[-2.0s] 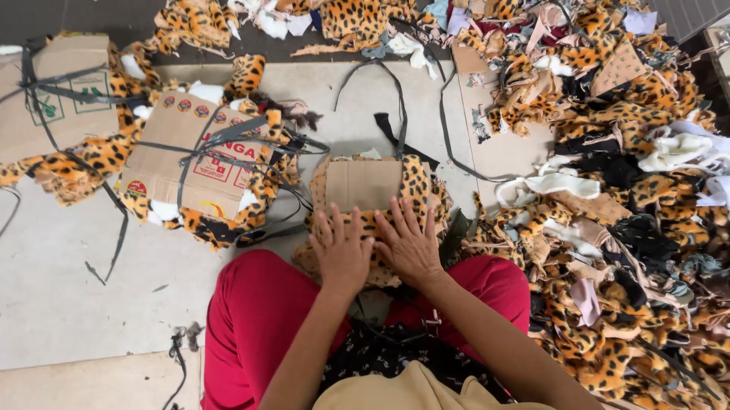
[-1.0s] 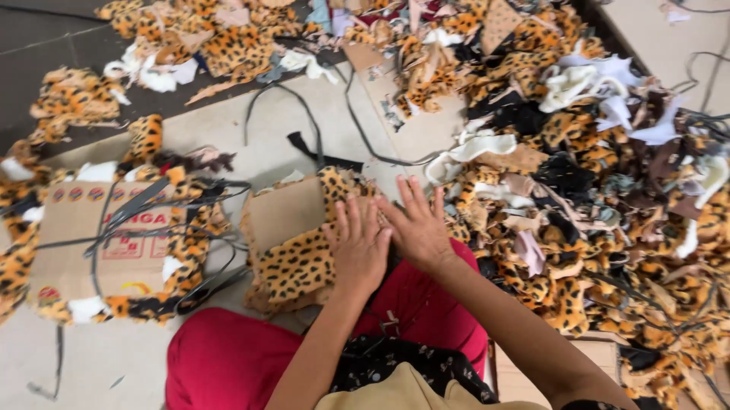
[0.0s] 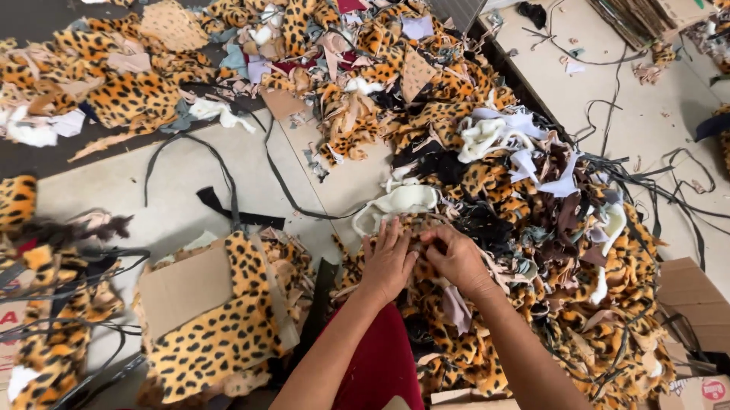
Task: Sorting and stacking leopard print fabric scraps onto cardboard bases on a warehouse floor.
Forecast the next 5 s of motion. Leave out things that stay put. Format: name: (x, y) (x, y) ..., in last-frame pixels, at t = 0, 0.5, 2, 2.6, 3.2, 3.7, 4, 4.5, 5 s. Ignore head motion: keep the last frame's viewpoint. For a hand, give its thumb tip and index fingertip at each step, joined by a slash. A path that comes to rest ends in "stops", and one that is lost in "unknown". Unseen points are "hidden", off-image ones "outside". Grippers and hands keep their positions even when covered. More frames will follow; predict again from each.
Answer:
leopard print fabric scrap: (424, 240) (389, 314) outside (221, 394) (175, 295) (162, 290) (172, 283) (180, 280) (183, 287)
left hand: (417, 250)/(409, 230) (365, 336)/(368, 319) outside/(262, 400) outside/(180, 400) (137, 319)/(145, 318) (161, 305)/(128, 291) (178, 307)/(130, 297) (154, 320)/(125, 297) (192, 340)/(160, 331)
right hand: (427, 251)/(421, 238) (392, 286)/(379, 278) outside (248, 385)/(238, 371) (194, 269)/(201, 261) (180, 297)/(172, 274) (183, 312)/(176, 280) (193, 306)/(184, 277) (200, 318)/(194, 303)

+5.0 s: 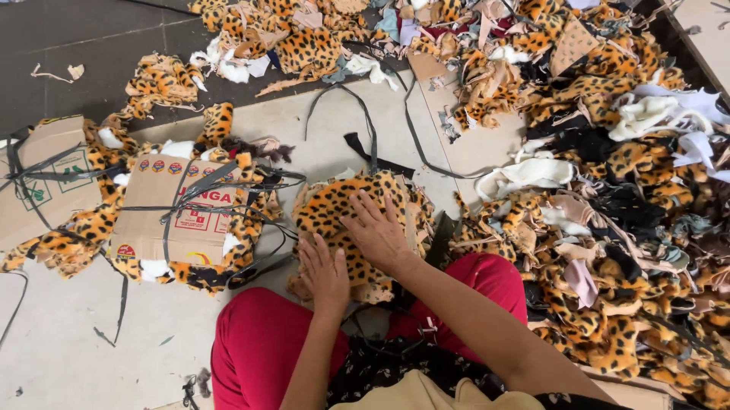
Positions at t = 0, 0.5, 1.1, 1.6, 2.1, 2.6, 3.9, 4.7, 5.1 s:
beige fabric scrap: hidden hidden hidden hidden hidden hidden (461, 313) (425, 296) (369, 315)
left hand: (334, 250)/(313, 236) (314, 263)/(286, 252) (357, 240)/(336, 215) (368, 235)/(354, 212) (433, 233)/(417, 205) (561, 243)/(546, 218) (449, 286)/(451, 275) (404, 290)/(408, 277) (336, 296)/(339, 279)
right hand: (346, 232)/(343, 219) (329, 216)/(325, 218) (346, 235)/(336, 208) (357, 232)/(357, 203) (418, 225)/(422, 198) (573, 214)/(585, 203) (454, 268)/(466, 273) (436, 287)/(434, 247) (385, 303)/(362, 280)

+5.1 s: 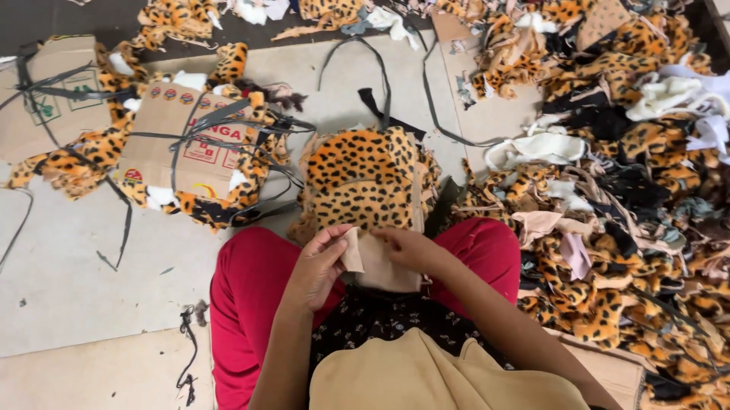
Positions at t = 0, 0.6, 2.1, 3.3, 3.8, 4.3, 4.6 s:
beige fabric scrap: (379, 262) (408, 241) (405, 181) (405, 167) stops
beige fabric scrap: hidden hidden hidden (385, 276) (399, 267) (407, 286) (407, 233)
left hand: (347, 242)/(351, 227) (378, 231)/(374, 207) (392, 208)/(389, 205) (342, 250)/(346, 235) (371, 249)/(372, 228) (398, 279)/(401, 266) (386, 245)/(387, 234)
right hand: (392, 257)/(371, 234) (418, 207)/(409, 209) (405, 152)/(407, 147) (391, 263)/(388, 264) (408, 256)/(405, 260) (406, 272)/(402, 263) (430, 229)/(421, 217)

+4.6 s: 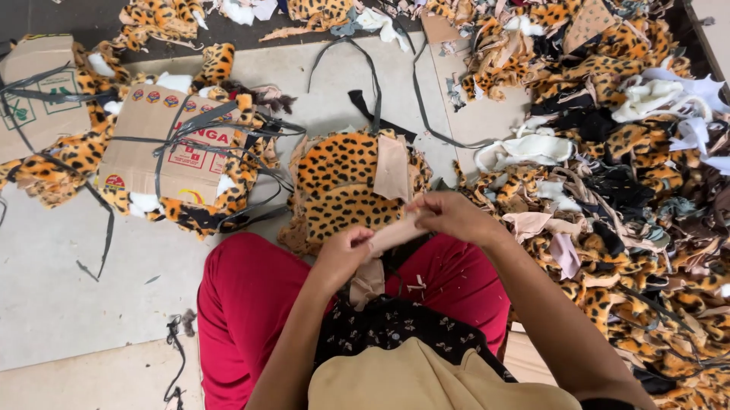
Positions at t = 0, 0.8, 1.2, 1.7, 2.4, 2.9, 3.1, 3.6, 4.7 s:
beige fabric scrap: (396, 233) (378, 212) (368, 211) (360, 216) (343, 162) (337, 190) stops
beige fabric scrap: (366, 282) (366, 282) (366, 282) (366, 282) (366, 282) (366, 282) (364, 277) (368, 291) (389, 290)
left hand: (375, 246)/(375, 235) (355, 221)/(357, 219) (364, 231)/(362, 222) (351, 227)/(342, 206) (325, 167)/(330, 159) (347, 229)/(338, 203) (337, 231)/(330, 209) (339, 263)/(342, 241) (365, 269)/(368, 257)
right hand: (418, 229)/(409, 218) (404, 219)/(405, 221) (380, 231)/(377, 202) (370, 211)/(369, 206) (357, 148)/(364, 154) (358, 215)/(354, 194) (361, 263)/(371, 258) (373, 267)/(368, 265) (405, 295)/(402, 282)

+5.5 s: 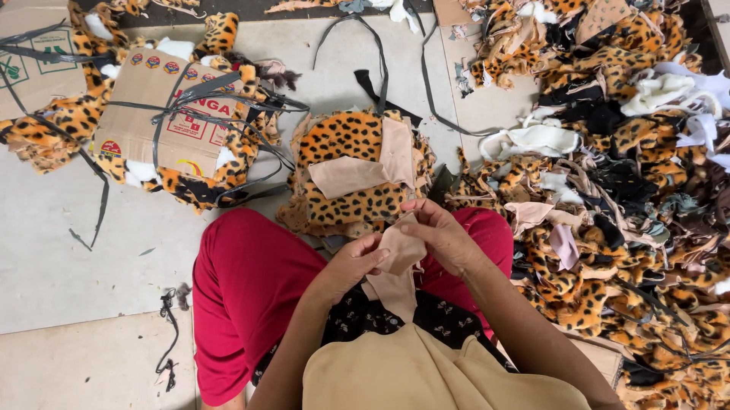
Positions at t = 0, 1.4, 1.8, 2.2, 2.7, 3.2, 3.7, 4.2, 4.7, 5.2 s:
beige fabric scrap: (399, 248) (377, 183) (375, 183) (393, 187) stops
beige fabric scrap: (397, 296) (397, 296) (397, 296) (391, 283) (399, 277) (411, 265) (459, 274) (452, 278) (430, 271) (445, 266)
left hand: (391, 250)/(391, 234) (381, 183)/(361, 157) (376, 189)/(361, 163) (354, 208)/(340, 188) (382, 228)/(381, 209) (407, 257)/(410, 243) (424, 277)/(430, 261) (413, 260)/(419, 241) (422, 255)/(424, 238) (421, 266)/(425, 260)
right hand: (396, 232)/(398, 209) (365, 183)/(360, 150) (360, 183)/(357, 154) (395, 268)/(396, 262) (412, 263)/(406, 266) (447, 229)/(424, 243) (497, 264)/(499, 266) (487, 259)/(479, 268) (441, 245)/(439, 248) (483, 228)/(475, 232)

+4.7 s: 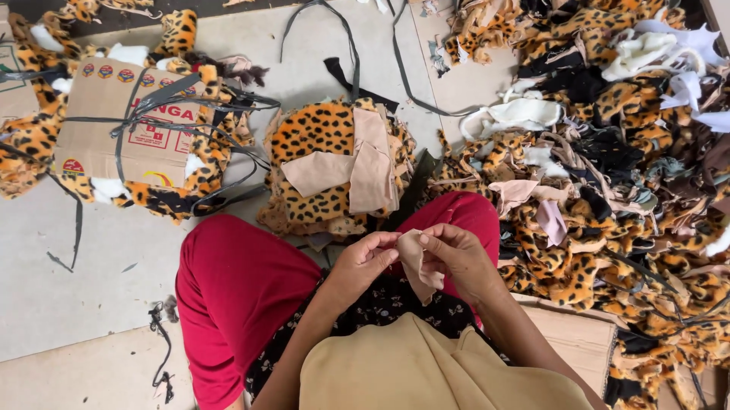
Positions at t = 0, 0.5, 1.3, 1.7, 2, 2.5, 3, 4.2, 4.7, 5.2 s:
beige fabric scrap: (417, 262) (432, 256) (397, 240) (356, 168) (338, 143) (338, 132) stops
beige fabric scrap: hidden hidden (419, 278) (419, 278) (419, 278) (419, 278) (407, 261) (389, 230) (348, 210) (332, 188)
left hand: (401, 251)/(403, 233) (403, 261)/(406, 254) (389, 251)/(391, 237) (338, 191)/(339, 176) (322, 166)/(314, 144) (331, 190)/(325, 171) (385, 238)/(386, 213) (367, 242)/(369, 231) (332, 227)/(333, 220) (306, 194)/(302, 180)
right hand: (421, 238)/(420, 241) (462, 218)/(454, 222) (395, 203)/(398, 188) (360, 134)/(357, 122) (341, 106)/(334, 98) (386, 217)/(379, 214) (407, 262)/(406, 258) (396, 200)/(391, 184) (356, 178)/(360, 156) (346, 183)/(345, 164)

